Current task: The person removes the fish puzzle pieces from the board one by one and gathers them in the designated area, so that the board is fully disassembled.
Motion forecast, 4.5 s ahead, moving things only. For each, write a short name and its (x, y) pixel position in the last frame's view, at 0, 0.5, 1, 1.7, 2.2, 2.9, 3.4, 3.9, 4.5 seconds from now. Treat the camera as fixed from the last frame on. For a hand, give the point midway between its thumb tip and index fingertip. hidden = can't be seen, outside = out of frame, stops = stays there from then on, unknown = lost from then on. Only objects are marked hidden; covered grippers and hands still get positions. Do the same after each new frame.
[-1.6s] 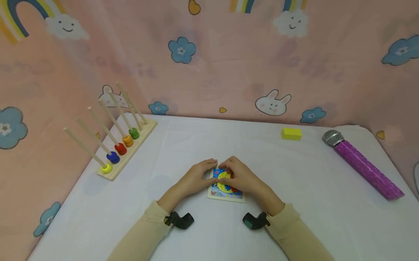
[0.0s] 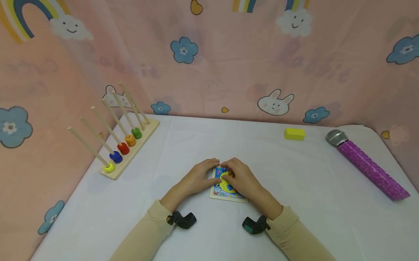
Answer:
blue and yellow corner puzzle piece: (221, 172) (226, 171) (245, 162) (268, 156) stops
right hand: (227, 170) (232, 170) (253, 159) (277, 154) (276, 155) (277, 152) (264, 153) (250, 159) (235, 171)

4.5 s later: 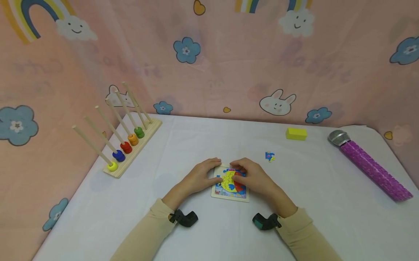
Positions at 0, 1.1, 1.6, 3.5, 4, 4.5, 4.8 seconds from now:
yellow, red and blue edge puzzle piece: (230, 172) (231, 172) (230, 172) (277, 155) (286, 157) stops
right hand: (236, 170) (236, 173) (237, 171) (284, 154) (294, 155) stops

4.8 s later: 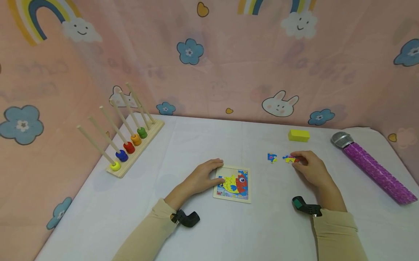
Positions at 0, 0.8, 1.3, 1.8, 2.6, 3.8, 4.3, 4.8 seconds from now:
blue and red fish-eye puzzle piece: (243, 176) (243, 176) (243, 176) (243, 176) (243, 176) (243, 175) (245, 174) (254, 170)
right hand: (297, 158) (292, 152) (269, 155) (253, 166) (246, 176) (250, 173) (251, 172) (260, 168)

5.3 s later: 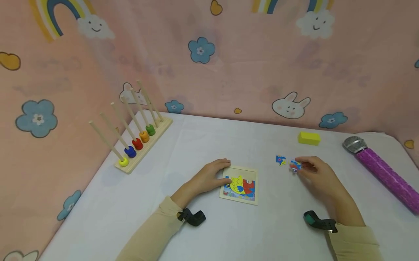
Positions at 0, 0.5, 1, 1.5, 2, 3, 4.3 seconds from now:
blue and red fish-eye puzzle piece: (296, 166) (319, 167) stops
right hand: (301, 164) (324, 163) (327, 164) (328, 163) (320, 160) (278, 169) (238, 182)

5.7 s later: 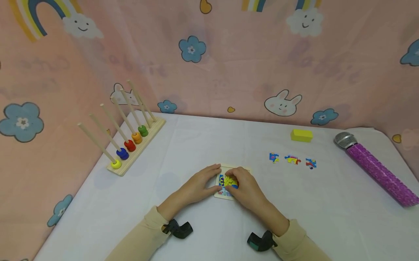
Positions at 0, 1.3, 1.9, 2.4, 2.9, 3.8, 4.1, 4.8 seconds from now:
blue and yellow fish-tail puzzle piece: (226, 181) (252, 171) (275, 171) (274, 171) (274, 171) hidden hidden (274, 171)
right hand: (231, 181) (258, 171) (280, 171) (281, 171) (281, 170) (266, 173) (257, 175) (238, 177)

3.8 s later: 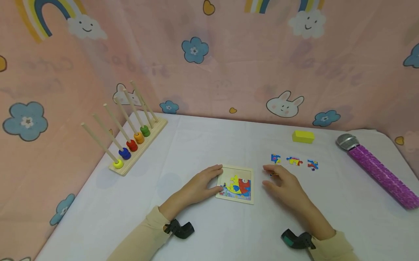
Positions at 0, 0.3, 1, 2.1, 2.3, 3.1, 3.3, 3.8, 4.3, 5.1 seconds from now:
yellow fish-body puzzle piece: (235, 183) (235, 183) (235, 182) (235, 182) (234, 182) (236, 180) (238, 176) (262, 174) (288, 174) (295, 175)
right hand: (268, 174) (259, 176) (240, 178) (241, 180) (241, 180) (243, 177) (246, 174) (269, 170) (295, 171) (302, 173)

